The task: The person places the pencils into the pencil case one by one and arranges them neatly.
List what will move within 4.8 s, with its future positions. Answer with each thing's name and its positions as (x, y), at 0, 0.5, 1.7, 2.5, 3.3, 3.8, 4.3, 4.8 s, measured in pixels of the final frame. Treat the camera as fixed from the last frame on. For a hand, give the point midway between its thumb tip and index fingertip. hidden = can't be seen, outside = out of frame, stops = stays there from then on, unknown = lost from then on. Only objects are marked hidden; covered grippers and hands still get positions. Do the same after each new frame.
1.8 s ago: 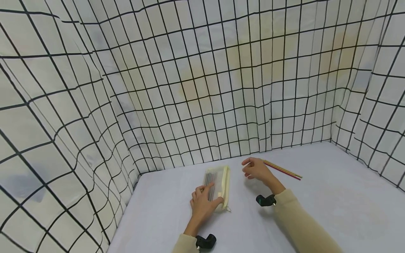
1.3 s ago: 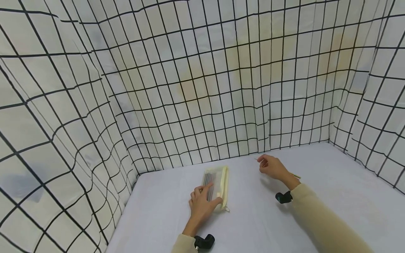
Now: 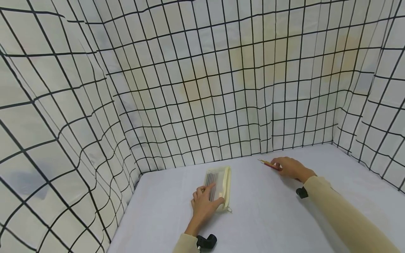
red pencil: (279, 170) (279, 170) (279, 170) (270, 171) (257, 174) (250, 178) (240, 185) (234, 189)
right hand: (267, 168) (267, 168) (266, 167) (258, 166) (247, 166) (241, 171) (231, 178) (225, 181)

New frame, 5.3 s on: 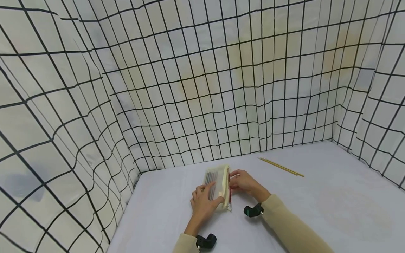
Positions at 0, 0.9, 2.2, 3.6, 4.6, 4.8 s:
right hand: (221, 179) (219, 181) (230, 172) (266, 166) stops

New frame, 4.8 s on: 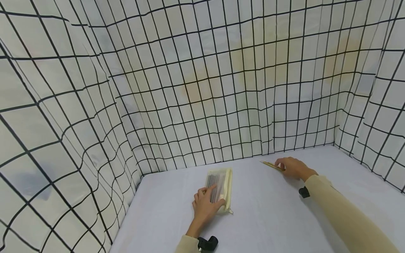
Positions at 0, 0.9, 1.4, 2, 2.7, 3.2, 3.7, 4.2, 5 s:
yellow pencil: (279, 169) (279, 170) (277, 169) (268, 171) (257, 173) (251, 176) (246, 179) (242, 184) (234, 192)
right hand: (271, 169) (270, 169) (266, 169) (257, 167) (248, 168) (243, 171) (238, 173) (232, 179) (224, 183)

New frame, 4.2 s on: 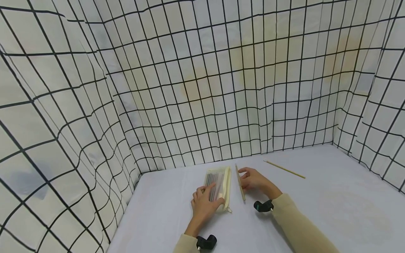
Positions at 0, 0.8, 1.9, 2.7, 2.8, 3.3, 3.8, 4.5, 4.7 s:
yellow pencil: (240, 183) (233, 191) hidden hidden hidden hidden hidden hidden hidden
right hand: (231, 178) (223, 182) (221, 184) (230, 177) (232, 175) (249, 174) (266, 168) (274, 167) (275, 167)

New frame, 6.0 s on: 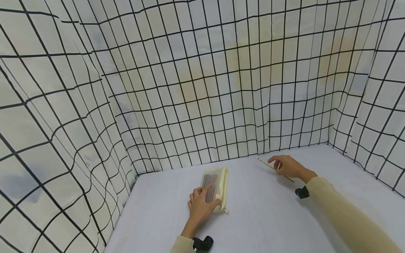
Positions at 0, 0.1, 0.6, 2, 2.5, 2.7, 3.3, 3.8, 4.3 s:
yellow pencil: (276, 170) (273, 170) (261, 175) (229, 191) (226, 192) (225, 193) hidden hidden hidden
right hand: (263, 167) (261, 167) (250, 171) (220, 183) (217, 183) (216, 183) (218, 183) (220, 177) unknown

